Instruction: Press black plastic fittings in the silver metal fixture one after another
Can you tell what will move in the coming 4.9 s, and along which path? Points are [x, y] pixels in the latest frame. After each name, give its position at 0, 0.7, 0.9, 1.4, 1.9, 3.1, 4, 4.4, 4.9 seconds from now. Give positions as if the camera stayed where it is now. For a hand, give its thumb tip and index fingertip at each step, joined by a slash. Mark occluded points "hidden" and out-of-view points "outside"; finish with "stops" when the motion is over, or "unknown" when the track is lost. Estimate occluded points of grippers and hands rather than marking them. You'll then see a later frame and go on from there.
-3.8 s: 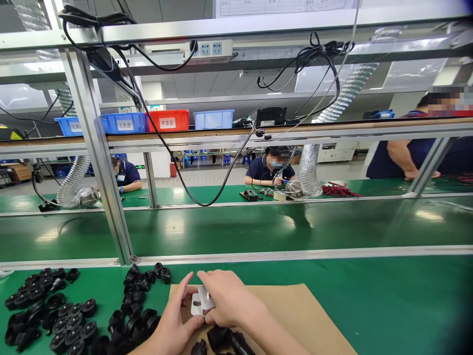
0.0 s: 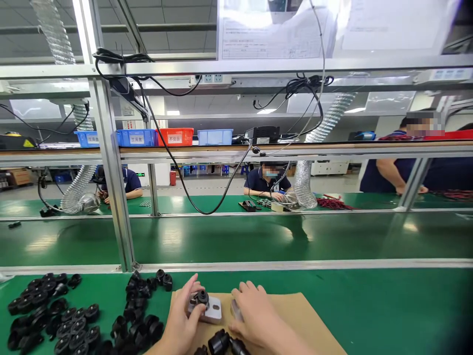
small silver metal press block: [238, 309] [242, 307] [242, 307] [242, 307] [242, 307] [242, 307] [210, 291] stops
black plastic fitting: [167, 282] [168, 283] [179, 276] [209, 286] [205, 293] [206, 292] [207, 307] hidden hidden
left hand: [199, 304]/[197, 278] [206, 340]/[216, 321] [195, 309]/[203, 301] [193, 319]/[195, 283] [195, 306]/[193, 279] [196, 302]/[194, 282] [197, 321]/[199, 287] [200, 318]/[197, 285] [201, 317]/[194, 279]
right hand: [234, 324]/[235, 304] [168, 283]/[165, 277] [182, 271]/[181, 273] [211, 274]/[214, 281] [204, 283]/[207, 288] [210, 301]/[198, 287] [215, 309]/[205, 290] [206, 316]/[207, 293] [207, 320]/[203, 288]

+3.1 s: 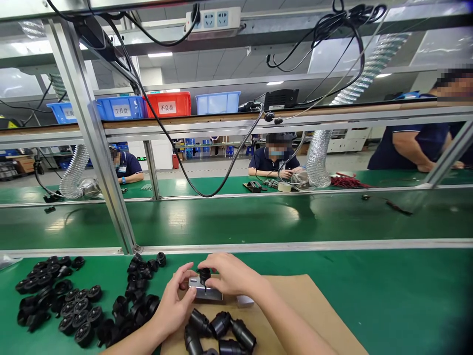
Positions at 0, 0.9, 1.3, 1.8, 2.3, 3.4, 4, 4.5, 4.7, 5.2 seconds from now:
small silver metal press block: [245, 299] [209, 278] [207, 280] [208, 281] [208, 282] [210, 286] stops
black plastic fitting: [205, 276] [206, 292] hidden hidden hidden hidden hidden hidden hidden hidden
left hand: [195, 286]/[193, 265] [196, 302]/[198, 270] [199, 300]/[197, 268] [201, 300]/[193, 262] [200, 299]/[193, 263] [203, 300]/[192, 260] [203, 301]/[192, 260] [199, 302]/[192, 261] [202, 304]/[195, 262] [207, 306]/[197, 261]
right hand: [209, 285]/[197, 271] [214, 294]/[204, 275] [204, 300]/[206, 277] [205, 304]/[202, 272] [205, 305]/[202, 275] [205, 311]/[199, 268] [214, 305]/[210, 280] [217, 311]/[206, 278] [217, 304]/[208, 279] [207, 304]/[213, 289]

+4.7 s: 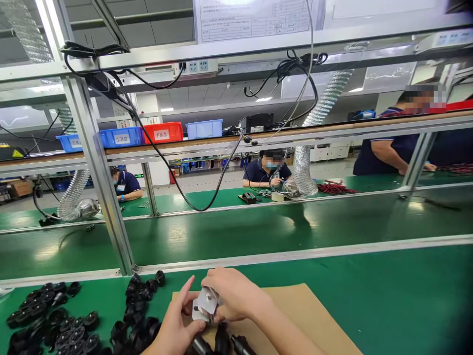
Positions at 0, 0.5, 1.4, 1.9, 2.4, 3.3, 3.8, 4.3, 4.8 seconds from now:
small silver metal press block: [209, 301] [208, 302] [206, 309] [208, 310] [209, 310] [205, 304] [236, 300] stops
black plastic fitting: hidden hidden hidden hidden hidden hidden [202, 304] [205, 320] hidden
left hand: [204, 324]/[196, 278] [209, 325]/[197, 277] [210, 325]/[198, 277] [206, 328]/[198, 279] [205, 334]/[203, 282] [211, 323]/[201, 284] [205, 314]/[197, 281] [206, 328]/[208, 305] [202, 310]/[207, 305]
right hand: [219, 321]/[209, 296] [209, 322]/[214, 306] [215, 329]/[212, 308] [216, 328]/[201, 296] [222, 319]/[207, 309] [205, 328]/[210, 303] [236, 313]/[231, 290] [235, 313]/[230, 286] [198, 282]/[194, 276]

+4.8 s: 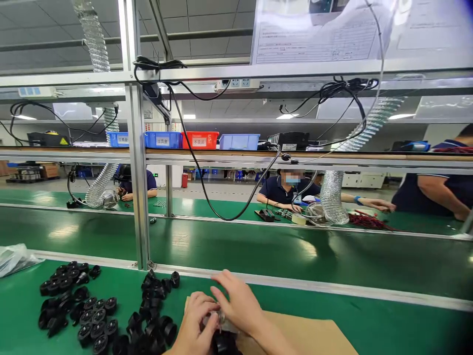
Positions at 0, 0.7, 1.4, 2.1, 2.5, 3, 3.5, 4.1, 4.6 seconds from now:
small silver metal press block: [255, 317] [255, 321] [255, 321] hidden hidden [246, 307] [229, 296] [226, 303] [224, 304]
black plastic fitting: [175, 279] [215, 282] [224, 298] [223, 297] [224, 303] [224, 303] [224, 303] hidden hidden
left hand: [220, 317]/[224, 313] [212, 330]/[219, 306] [214, 319]/[212, 291] [213, 309]/[212, 291] [213, 310]/[211, 291] [212, 325]/[213, 294] [215, 328]/[215, 294] [217, 326]/[213, 290] [219, 322]/[203, 280]
right hand: [217, 288]/[211, 281] [218, 271]/[220, 280] [221, 289]/[227, 296] [228, 308]/[217, 292] [234, 312]/[221, 288] [257, 334]/[235, 298] [233, 320]/[224, 294] [232, 327]/[216, 303] [223, 329]/[212, 296]

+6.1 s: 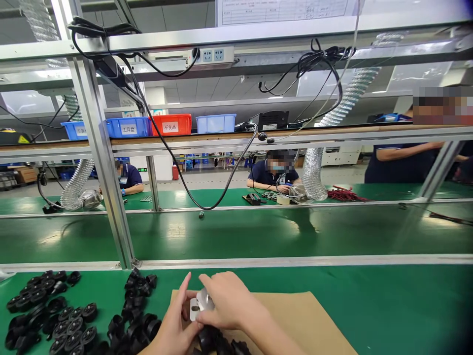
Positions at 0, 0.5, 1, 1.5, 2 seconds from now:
right hand: [205, 323]/[204, 294] [214, 328]/[195, 296] [208, 324]/[209, 302] [214, 319]/[197, 297] [195, 322]/[210, 300]

